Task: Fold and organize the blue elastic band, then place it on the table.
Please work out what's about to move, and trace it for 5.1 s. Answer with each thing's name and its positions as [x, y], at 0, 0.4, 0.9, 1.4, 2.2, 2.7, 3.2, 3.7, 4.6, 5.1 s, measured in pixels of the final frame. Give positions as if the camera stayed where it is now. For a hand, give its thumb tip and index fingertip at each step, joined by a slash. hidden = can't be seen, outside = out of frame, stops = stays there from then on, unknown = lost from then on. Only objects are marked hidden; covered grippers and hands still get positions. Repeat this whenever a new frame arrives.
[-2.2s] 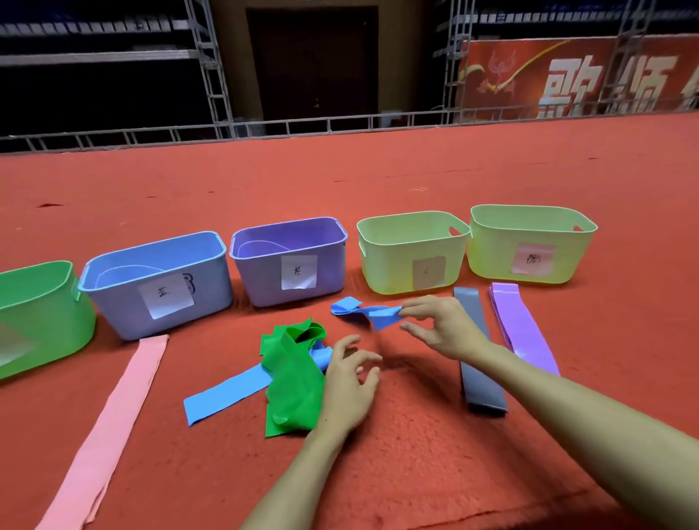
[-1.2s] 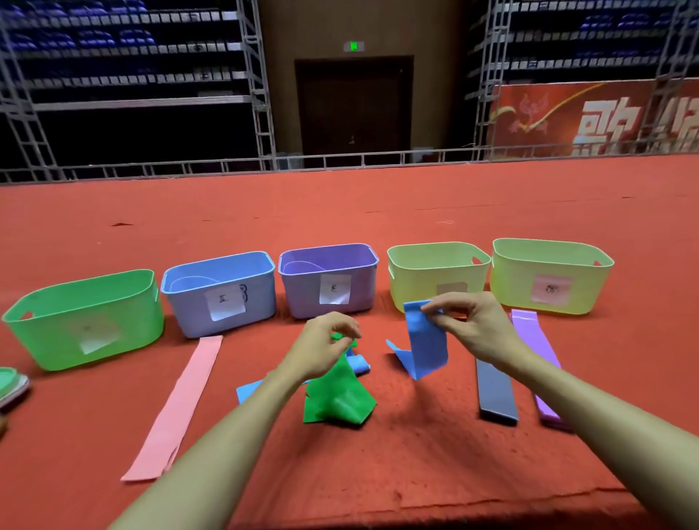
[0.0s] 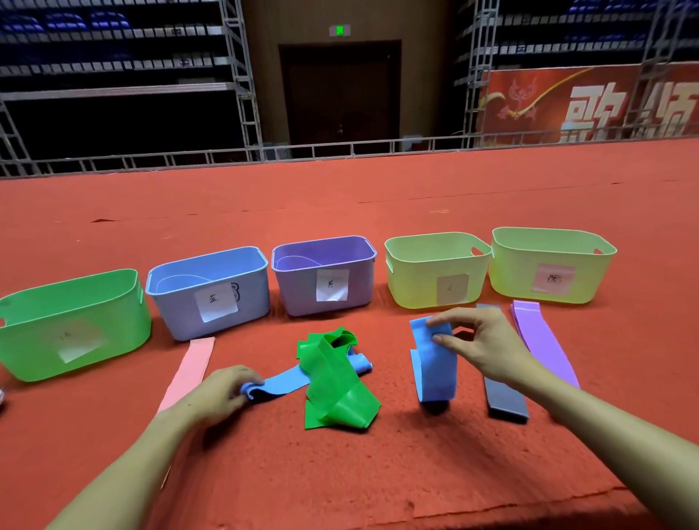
blue elastic band: [436, 369] [438, 356] [433, 297] [444, 275] [463, 302] [493, 321] [478, 286] [454, 320] [444, 365] [434, 373]
blue elastic band: [286, 381] [291, 353] [300, 281] [366, 240] [468, 286] [527, 313] [495, 281] [485, 314] hidden hidden
blue elastic band: hidden hidden [321, 343] [321, 343] [321, 343] [321, 343] [321, 343] [321, 343] [321, 343] [308, 349]
left hand: [238, 397]/[260, 387] [270, 352]/[276, 341] [269, 212]/[277, 208] [337, 191]/[344, 189] [425, 191]/[442, 186] [442, 196]/[469, 186] [455, 202]/[460, 203] [439, 200]/[455, 196] [374, 287]/[380, 295] [282, 370]/[281, 379]
right hand: [434, 338]/[425, 325] [436, 324]/[430, 315] [435, 252]/[428, 244] [442, 221]/[433, 203] [460, 198]/[455, 183] [468, 199]/[461, 187] [466, 206]/[505, 185] [463, 211]/[499, 204] [414, 291]/[406, 278] [409, 316]/[400, 308]

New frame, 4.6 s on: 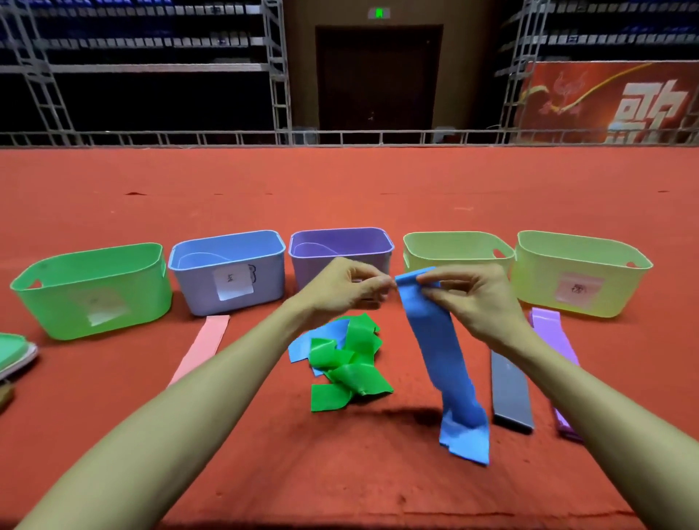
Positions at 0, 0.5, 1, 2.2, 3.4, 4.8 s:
blue elastic band: [448, 369] [438, 376] [444, 371] [449, 331] [460, 330] [472, 315]
blue elastic band: [319, 337] [317, 338] [310, 332] [385, 289] [449, 341] [532, 346]
left hand: [385, 284]/[390, 292] [290, 356]/[288, 363] [273, 335]/[276, 324] [365, 236]/[366, 225] [439, 229]/[442, 217] [452, 221]/[437, 207]
right hand: [425, 291]/[418, 278] [419, 316]/[410, 307] [432, 311]/[426, 302] [450, 256]/[445, 246] [472, 243]/[467, 231] [496, 239]/[487, 232]

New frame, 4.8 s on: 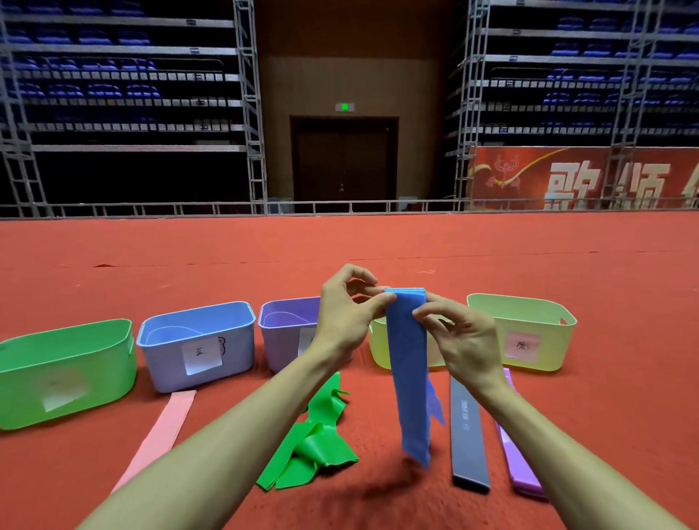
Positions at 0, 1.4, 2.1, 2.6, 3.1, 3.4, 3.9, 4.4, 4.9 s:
blue elastic band: [411, 377] [392, 429] [398, 437] [397, 442] [397, 442] [397, 441] [396, 439] [398, 440] [408, 412]
left hand: [391, 296]/[377, 286] [403, 484]/[405, 413] [414, 502]/[415, 467] [409, 517]/[414, 487] outside/[405, 522] [403, 526]/outside [400, 522]/[397, 527] [405, 518]/[409, 484] [418, 490]/[423, 461]
right hand: [424, 311]/[415, 306] [418, 329]/[415, 304] [409, 392]/[411, 376] [410, 402]/[411, 389] [409, 402]/[410, 389] [409, 401]/[410, 388] [409, 401]/[410, 388] [409, 402]/[410, 387] [420, 372]/[420, 355]

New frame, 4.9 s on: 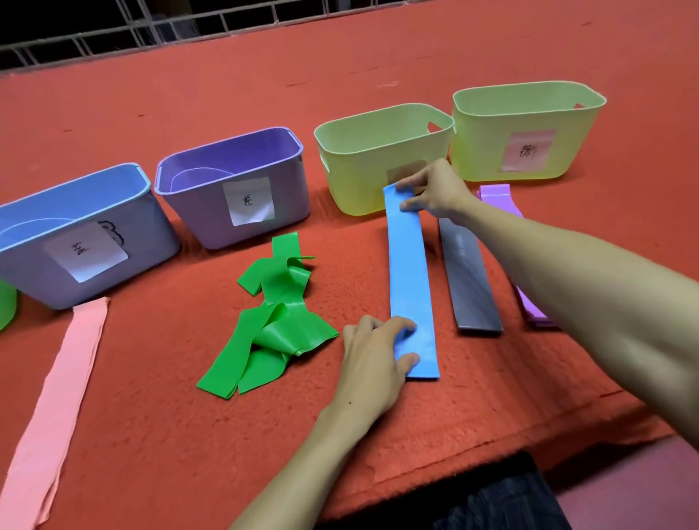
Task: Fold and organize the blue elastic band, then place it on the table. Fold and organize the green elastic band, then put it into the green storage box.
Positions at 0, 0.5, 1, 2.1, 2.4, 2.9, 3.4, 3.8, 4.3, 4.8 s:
blue elastic band: [411, 280] [401, 263] [396, 269] [404, 416] stops
green elastic band: [274, 332] [274, 332] [274, 332] [274, 332] [274, 332] [265, 331] [245, 300] [275, 270] [269, 199] [335, 170]
left hand: [417, 348]/[419, 315] [423, 347]/[415, 322] [426, 356]/[422, 294] [313, 345]/[311, 342] [208, 403]/[214, 402] [199, 378]/[205, 367] [146, 236]/[131, 230] [149, 150]/[103, 119] [171, 62]/outside [333, 259]/[306, 160]
right hand: [401, 209]/[399, 188] [400, 226]/[400, 211] [403, 221]/[397, 207] [391, 289]/[383, 289] [369, 363]/[358, 364] [322, 378]/[305, 369] [191, 253]/[171, 245] [187, 123]/[134, 92] [180, 27]/outside outside

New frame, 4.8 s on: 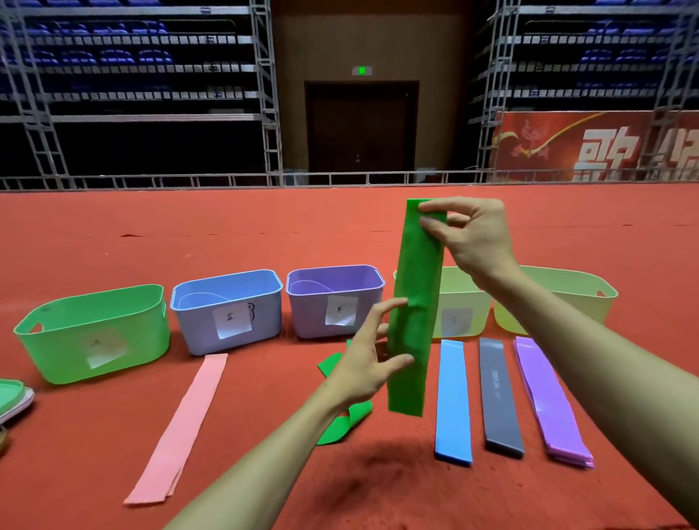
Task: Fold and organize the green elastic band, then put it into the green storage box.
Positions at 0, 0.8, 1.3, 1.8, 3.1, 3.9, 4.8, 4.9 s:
green elastic band: [415, 308] [442, 305] [448, 301] [453, 311] [454, 324] [460, 320] [472, 319] [472, 319]
left hand: [409, 357]/[408, 303] [405, 407]/[400, 377] [404, 401]/[400, 380] [409, 409]/[404, 386] [409, 413]/[408, 396] [409, 408]/[412, 410] [420, 420]/[411, 406] [418, 421]/[410, 408]
right hand: [421, 221]/[421, 202] [465, 210]/[465, 196] [476, 211]/[477, 197] [481, 220]/[482, 206] [482, 235]/[482, 223] [481, 229]/[481, 218] [504, 228]/[506, 220] [505, 229]/[506, 220]

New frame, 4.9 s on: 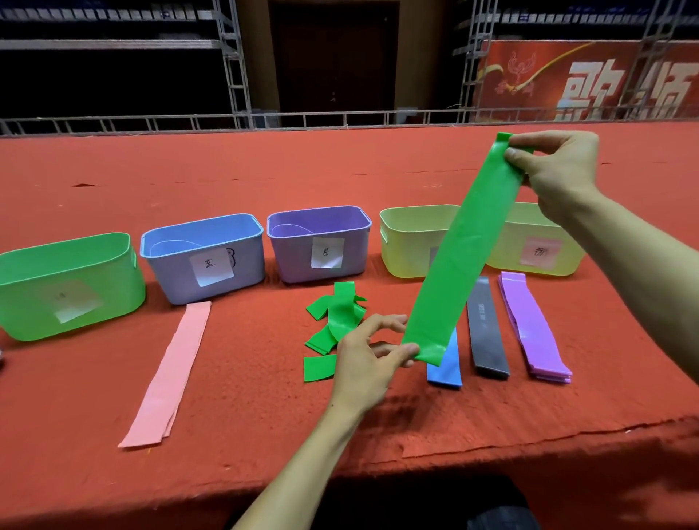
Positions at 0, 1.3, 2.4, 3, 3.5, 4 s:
green elastic band: [465, 249] [437, 319] [445, 290] [427, 276] [433, 289] [435, 263]
green elastic band: [341, 322] [331, 340] [389, 288] [409, 264] [432, 282] [416, 257]
left hand: [412, 349]/[405, 337] [306, 377]/[308, 366] [385, 233]/[386, 222] [386, 186]/[389, 190] [386, 194]/[399, 184] [396, 195]/[411, 183]
right hand: [504, 150]/[506, 140] [437, 252]/[430, 235] [437, 225]/[434, 208] [421, 207]/[416, 192] [421, 201]/[423, 185] [428, 199]/[431, 184]

